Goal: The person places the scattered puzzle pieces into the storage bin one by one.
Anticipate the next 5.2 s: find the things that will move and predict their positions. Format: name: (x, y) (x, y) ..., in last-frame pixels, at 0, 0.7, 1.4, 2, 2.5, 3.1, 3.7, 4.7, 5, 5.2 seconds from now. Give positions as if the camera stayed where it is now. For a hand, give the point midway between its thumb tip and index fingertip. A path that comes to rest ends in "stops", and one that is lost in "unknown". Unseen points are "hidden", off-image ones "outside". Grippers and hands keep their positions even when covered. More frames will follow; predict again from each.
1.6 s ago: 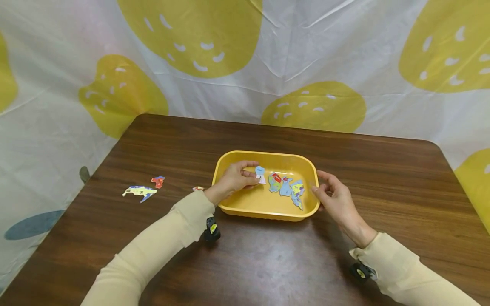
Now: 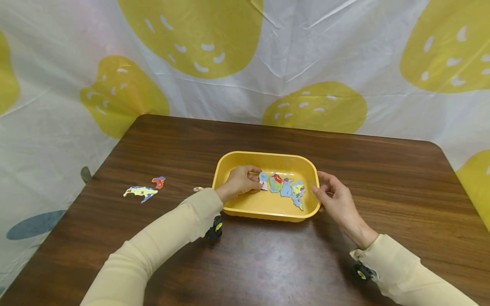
left hand: (264, 178) (264, 178) (264, 178) (263, 177) (259, 171) (235, 167) (207, 168) (152, 188) (142, 191) (140, 191)

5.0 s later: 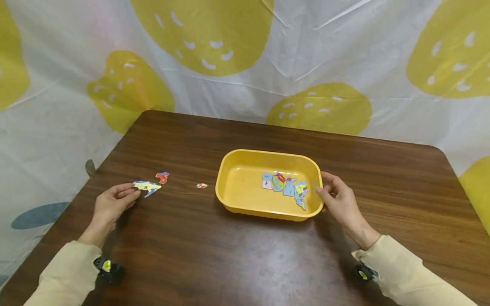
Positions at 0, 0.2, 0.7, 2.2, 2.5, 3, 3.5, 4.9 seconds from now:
long yellow and blue puzzle piece: (147, 187) (146, 187) (146, 186) (147, 186) (148, 184) (153, 181) (158, 180) (160, 176)
left hand: (145, 187) (143, 186) (145, 186) (151, 187) (152, 185) (155, 180) (158, 176) (157, 171)

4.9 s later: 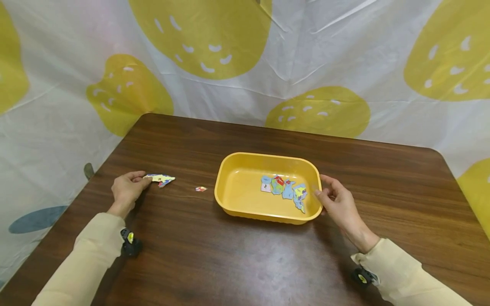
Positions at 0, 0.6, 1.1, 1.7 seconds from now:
long yellow and blue puzzle piece: (159, 178) (161, 182) (164, 181) (183, 167)
left hand: (156, 174) (160, 174) (164, 173) (181, 159)

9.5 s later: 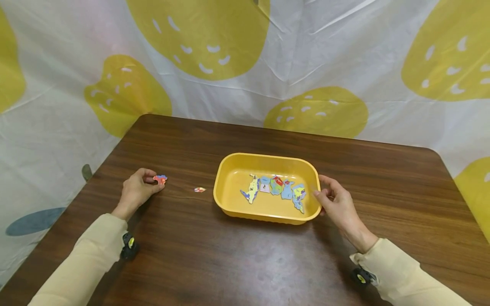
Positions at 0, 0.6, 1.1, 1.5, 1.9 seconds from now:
small red and blue puzzle piece: (160, 179) (163, 177) (181, 170) (214, 167) (229, 168)
left hand: (167, 180) (170, 176) (186, 167) (216, 164) (231, 163)

